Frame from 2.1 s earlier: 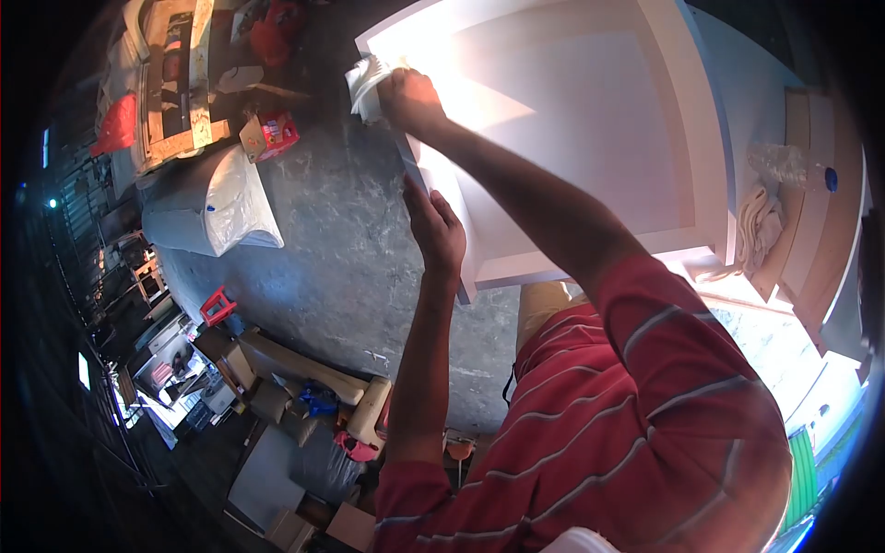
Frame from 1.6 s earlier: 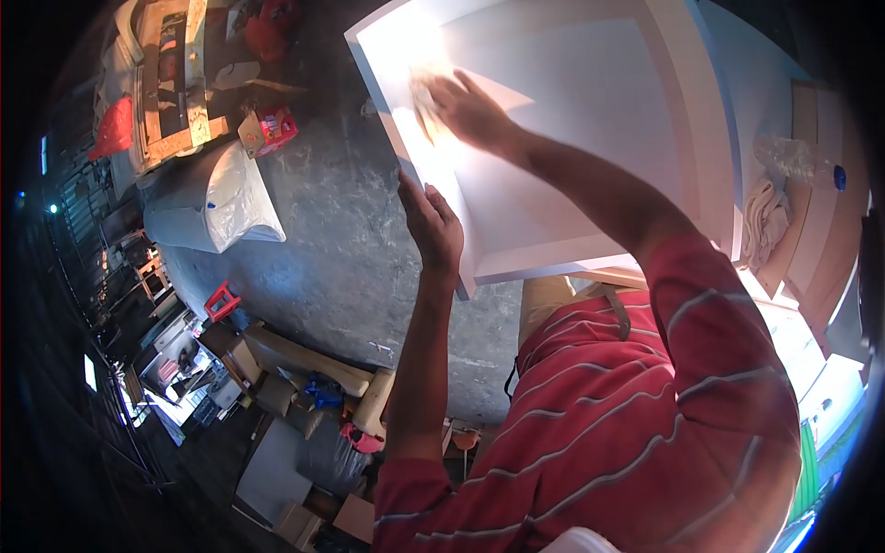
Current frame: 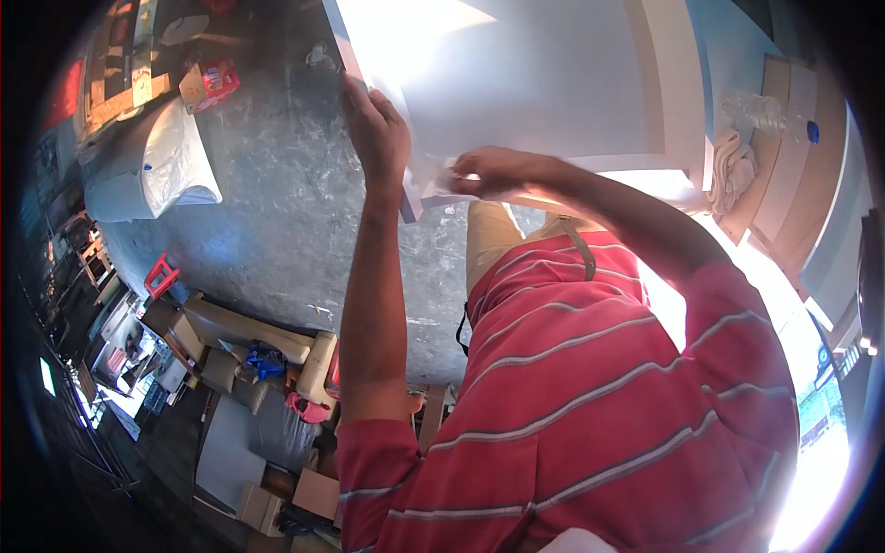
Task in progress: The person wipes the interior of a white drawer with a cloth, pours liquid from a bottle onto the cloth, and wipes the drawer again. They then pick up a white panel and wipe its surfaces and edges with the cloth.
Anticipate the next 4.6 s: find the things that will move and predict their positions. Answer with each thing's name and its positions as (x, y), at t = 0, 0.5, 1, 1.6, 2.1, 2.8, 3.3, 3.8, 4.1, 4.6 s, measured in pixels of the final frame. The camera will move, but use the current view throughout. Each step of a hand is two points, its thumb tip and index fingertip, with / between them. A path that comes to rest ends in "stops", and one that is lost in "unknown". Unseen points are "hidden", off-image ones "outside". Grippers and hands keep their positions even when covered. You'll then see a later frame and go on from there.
white wiping cloth: (444, 178) (410, 142) (394, 109) (360, 92) (351, 85) (350, 55) (357, 72) (334, 9) (323, 14) outside
left hand: (375, 88)/(346, 69) (361, 97)/(372, 83) (363, 100)/(372, 82) (367, 108)/(371, 84) (404, 117)/(381, 86) (397, 116)/(383, 99) (401, 104)/(391, 83) (423, 119)/(403, 98) (399, 132)/(373, 84) (401, 130)/(379, 83)
right hand: (456, 183)/(462, 179) (408, 150)/(413, 146) (385, 121)/(381, 94) (378, 114)/(356, 98) (383, 84)/(356, 91) (373, 73)/(376, 63) (370, 93)/(379, 89) (348, 22)/(346, 19) (335, 23)/(334, 18) outside

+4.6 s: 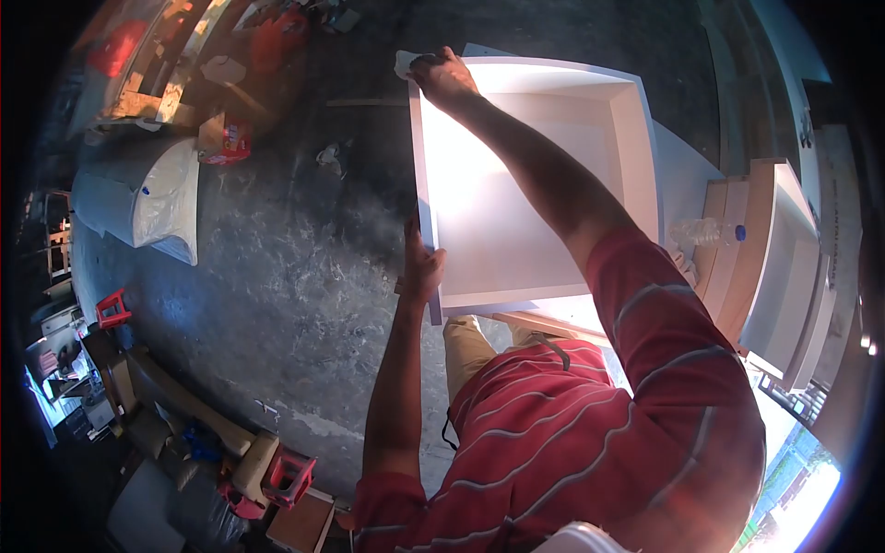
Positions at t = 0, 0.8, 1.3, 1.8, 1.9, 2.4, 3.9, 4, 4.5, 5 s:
white wiping cloth: (409, 65) (505, 58) (496, 62) (607, 72) (595, 86) (581, 87) (539, 60) (527, 59) (541, 63) (524, 61)
left hand: (436, 247)/(426, 203) (434, 181)/(420, 174) (431, 185)/(414, 178) stops
right hand: (414, 74)/(404, 68) (517, 66)/(505, 59) (495, 67)/(487, 59) (600, 72)/(602, 67) (587, 73)/(592, 73) (577, 74)/(580, 77) (532, 68)/(534, 61) (532, 67)/(532, 59) (533, 69)/(534, 64) (520, 67)/(519, 61)

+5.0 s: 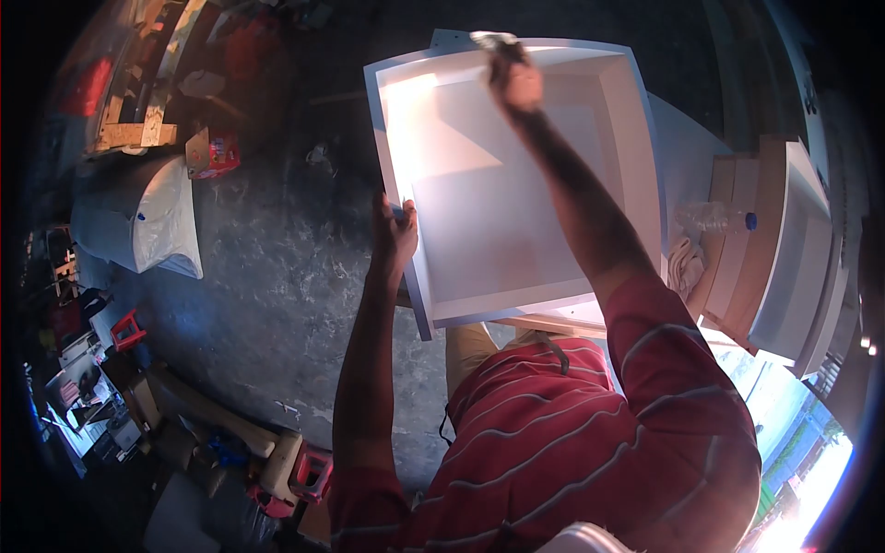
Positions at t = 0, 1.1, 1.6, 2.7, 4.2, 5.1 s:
white wiping cloth: (495, 44) (492, 45) (522, 37) (520, 46) (493, 57) (504, 45)
right hand: (491, 52)/(490, 45) (497, 51)/(494, 40) (518, 45)/(519, 32) (522, 53)/(518, 40) (497, 50)/(491, 40) (488, 33)/(496, 36)

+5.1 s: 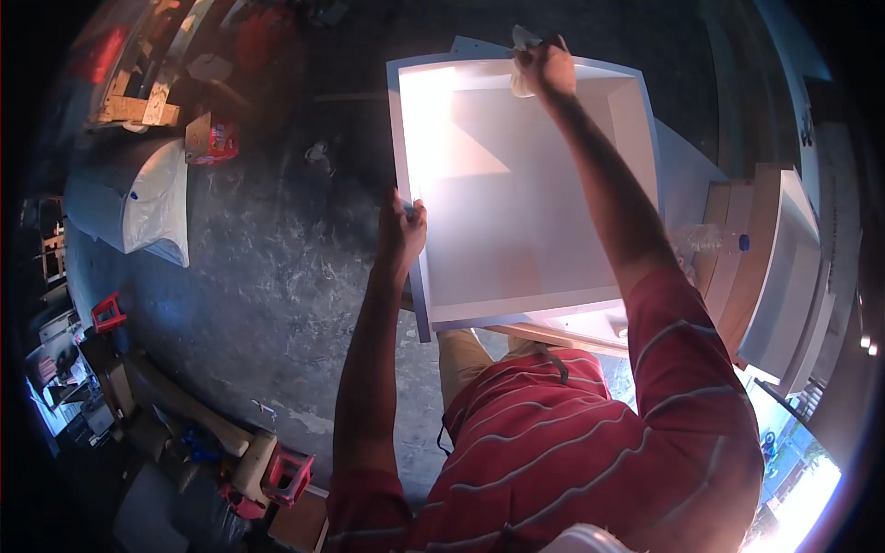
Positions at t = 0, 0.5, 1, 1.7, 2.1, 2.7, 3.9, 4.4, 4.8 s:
white wiping cloth: (526, 58) (464, 59) (435, 185) (441, 282) (522, 292) (532, 296) (468, 302) (674, 287) (658, 155)
left hand: (417, 199)/(404, 184) (417, 197)/(405, 187) (416, 202)/(408, 190) (418, 192)/(400, 188) (420, 189)/(402, 174) (396, 172)/(392, 168) (422, 216)/(398, 180) (421, 228)/(394, 186) (408, 232)/(381, 196)
right hand: (512, 45)/(519, 49) (462, 69)/(459, 56) (444, 187)/(443, 176) (450, 284)/(455, 286) (528, 299)/(520, 289) (523, 318)/(523, 296) (475, 314)/(479, 301) (666, 290)/(682, 279) (651, 154)/(653, 139)

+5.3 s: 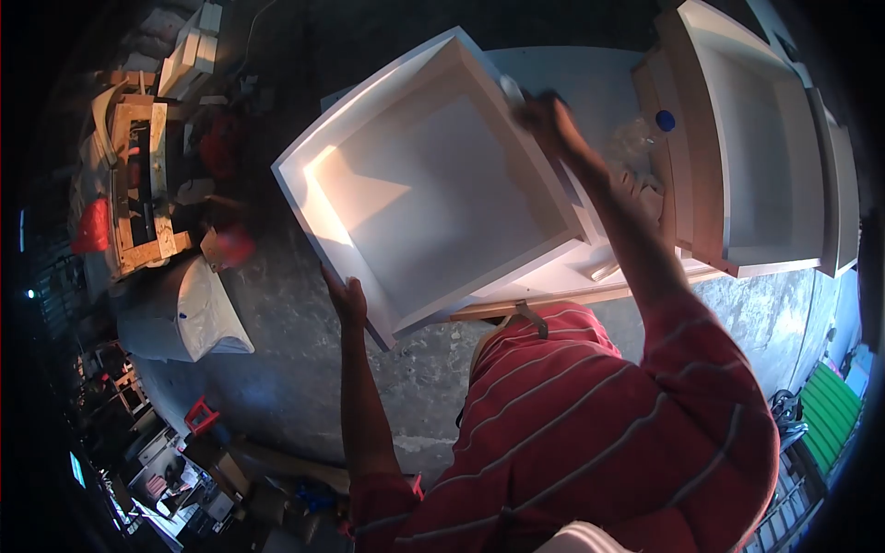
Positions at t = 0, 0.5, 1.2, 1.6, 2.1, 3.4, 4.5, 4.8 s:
white wiping cloth: (514, 94) (497, 75) (327, 167) (396, 270) (318, 172) (494, 242) (272, 166) (302, 219)
right hand: (515, 110)/(518, 96) (496, 84)/(493, 66) (336, 172)/(325, 161) (407, 280)/(400, 275) (326, 172)/(315, 174) (496, 244)/(499, 241) (278, 170)/(272, 158) (311, 225)/(300, 208)

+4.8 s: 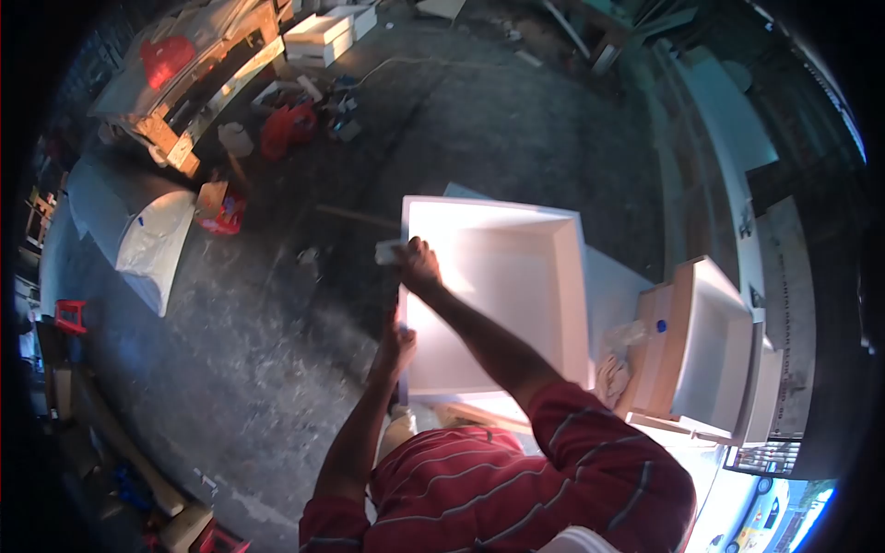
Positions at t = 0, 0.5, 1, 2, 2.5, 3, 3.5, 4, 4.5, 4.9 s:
white wiping cloth: (390, 253) (392, 328) (415, 354) (422, 238) (535, 237) (498, 229) (443, 195) (531, 205) (491, 202) (494, 200)
left hand: (409, 330)/(403, 305) (414, 361)/(406, 337) (371, 326)/(381, 314) (405, 322)/(396, 298) (402, 323)/(389, 300) (403, 321)/(392, 298) stops
right hand: (393, 264)/(395, 245) (393, 343)/(396, 323) (410, 363)/(409, 349) (415, 256)/(415, 241) (517, 241)/(526, 236) (502, 245)/(503, 235) (444, 193)/(451, 199) (531, 193)/(536, 203) (495, 191)/(504, 200) (495, 193)/(497, 201)

